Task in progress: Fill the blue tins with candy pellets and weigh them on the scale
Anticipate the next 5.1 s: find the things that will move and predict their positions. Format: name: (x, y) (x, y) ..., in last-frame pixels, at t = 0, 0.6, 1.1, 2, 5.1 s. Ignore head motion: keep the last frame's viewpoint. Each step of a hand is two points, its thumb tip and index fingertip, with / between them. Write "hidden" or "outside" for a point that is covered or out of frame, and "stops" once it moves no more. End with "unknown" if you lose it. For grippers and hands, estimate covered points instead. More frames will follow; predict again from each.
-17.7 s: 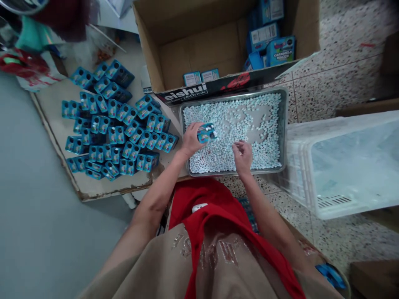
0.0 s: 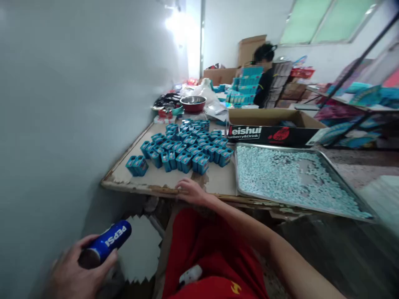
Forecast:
blue Pepsi can: (107, 243) (197, 109) (213, 120) stops
left hand: (112, 249)/(103, 236) (196, 110)/(193, 103) (215, 121)/(213, 117) (200, 118)/(196, 114) (182, 119)/(181, 121)
right hand: (176, 196)/(175, 190) (271, 112)/(270, 112) (265, 120)/(268, 121) (264, 122)/(267, 125) (267, 123)/(274, 129)

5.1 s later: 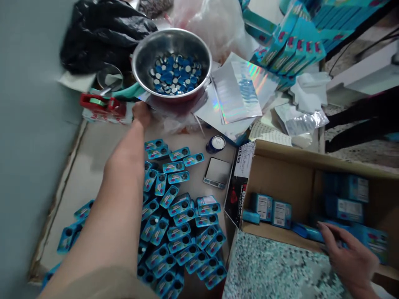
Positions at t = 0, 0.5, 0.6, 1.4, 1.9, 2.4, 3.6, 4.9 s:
small blue tissue pack: hidden (155, 128) (169, 142) (216, 205) (212, 213) (207, 211) (145, 119) (145, 119)
white tissue: hidden hidden hidden hidden hidden hidden (253, 146) (222, 148)
left hand: (153, 105)/(151, 109) (145, 142)/(150, 145) (160, 163)/(165, 166) (220, 222)/(236, 222) (218, 243)/(222, 225) (216, 233)/(220, 218) (198, 145)/(190, 126) (222, 148)/(220, 140)
right hand: (322, 225)/(322, 226) (318, 221)/(317, 218) (304, 220)/(301, 207) (237, 263)/(249, 239) (244, 240)/(237, 238) (232, 246)/(223, 240) (264, 143)/(265, 146) (223, 144)/(223, 144)

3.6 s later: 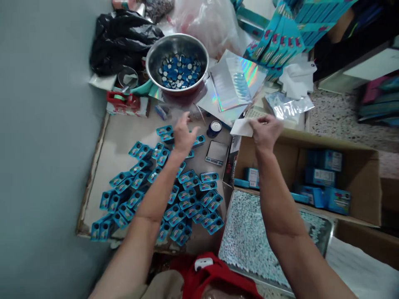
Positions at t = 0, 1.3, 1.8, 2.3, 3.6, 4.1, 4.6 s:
blue Pepsi can: (214, 129) (215, 129) (216, 127) (214, 128) (210, 127) (209, 123) (209, 121)
white tissue: (242, 127) (218, 132) (223, 119) (214, 121) hidden (229, 102) (233, 114)
left hand: (198, 127)/(191, 112) (218, 132)/(217, 125) (218, 134)/(214, 124) (214, 128)/(214, 126) (212, 126)/(214, 123) (205, 132)/(204, 113) (171, 119)/(170, 121)
right hand: (249, 123)/(249, 125) (219, 128)/(219, 128) (230, 119)/(230, 116) (218, 128)/(216, 118) unknown

